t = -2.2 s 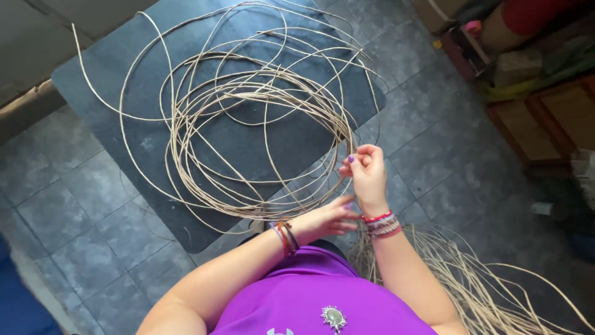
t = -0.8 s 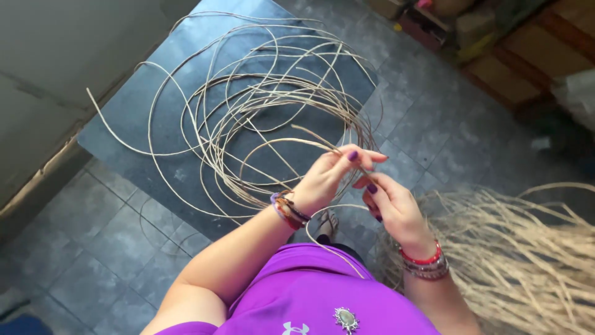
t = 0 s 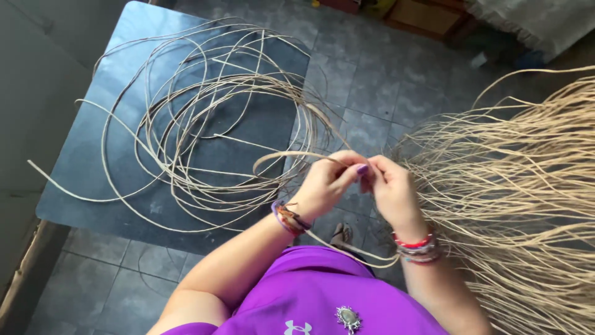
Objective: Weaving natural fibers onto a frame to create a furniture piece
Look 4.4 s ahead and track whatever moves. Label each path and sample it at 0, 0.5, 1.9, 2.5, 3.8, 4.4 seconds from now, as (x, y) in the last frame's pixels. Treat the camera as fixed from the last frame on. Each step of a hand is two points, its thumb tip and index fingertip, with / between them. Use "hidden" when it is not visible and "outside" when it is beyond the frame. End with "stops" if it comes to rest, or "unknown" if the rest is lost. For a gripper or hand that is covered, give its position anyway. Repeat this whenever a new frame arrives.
long tan fiber strand: (358, 166) (363, 167) (374, 176) (419, 209) (532, 325) (551, 291)
left hand: (372, 170)/(377, 170) (374, 174)/(363, 191) (364, 165)/(371, 177) (392, 170)/(412, 168) (518, 237)/(512, 194) (501, 246)/(512, 241)
right hand: (368, 163)/(357, 174) (373, 163)/(361, 170) (385, 182)/(374, 189) (433, 223)/(419, 230) outside outside

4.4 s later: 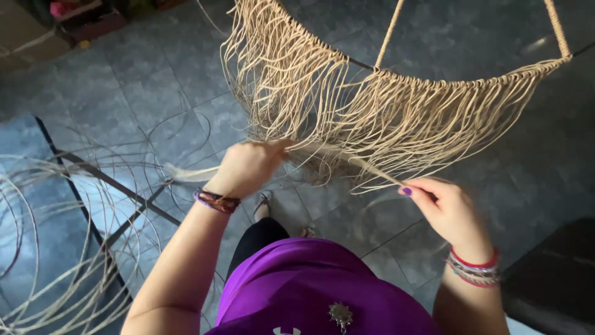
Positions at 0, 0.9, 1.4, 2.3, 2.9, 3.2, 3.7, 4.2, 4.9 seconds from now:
long tan fiber strand: (339, 155) (321, 128) (342, 116) (344, 115) (344, 106) (338, 21) (348, 92) (361, 96) (372, 86)
left hand: (284, 153)/(292, 141) (278, 120)/(286, 121) (314, 113)/(326, 111) (322, 107)/(329, 104) (329, 108)/(331, 85) (354, 114)/(357, 108) (348, 104)/(345, 112) (359, 88)/(361, 85) (357, 98)/(367, 78)
right hand: (408, 191)/(404, 187) (364, 149)/(358, 147) (372, 128)/(366, 130) (370, 122)/(361, 126) (377, 111)/(369, 105) (382, 50)/(377, 32) (358, 81)/(363, 52) (362, 120)/(362, 121) (367, 100)/(359, 99)

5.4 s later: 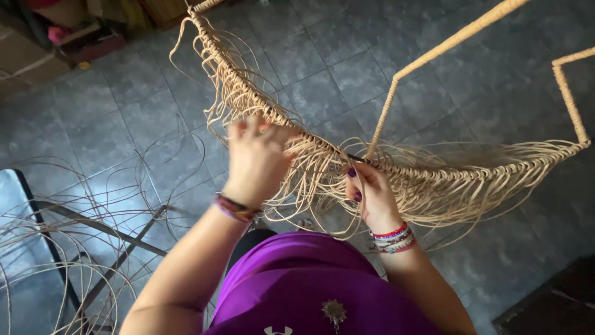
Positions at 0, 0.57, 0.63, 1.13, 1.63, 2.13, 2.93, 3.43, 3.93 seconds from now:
long tan fiber strand: (335, 163) (340, 162) (345, 161) (339, 155) (321, 148) (338, 158) (323, 143) (320, 141) (305, 179)
left hand: (297, 153)/(297, 133) (327, 143)/(328, 133) (338, 148)/(339, 138) (304, 136)/(305, 129) (212, 128)/(229, 113) (247, 133)/(237, 114) (319, 88)/(320, 117) (314, 77)/(316, 103) (297, 165)/(301, 194)
right hand: (347, 172)/(341, 169) (349, 172)/(341, 168) (350, 171)/(342, 168) (353, 170)/(342, 168) (353, 173)/(341, 172) (350, 176)/(338, 173) (347, 184)/(338, 184) (339, 194)/(329, 194) (347, 202)/(349, 199)

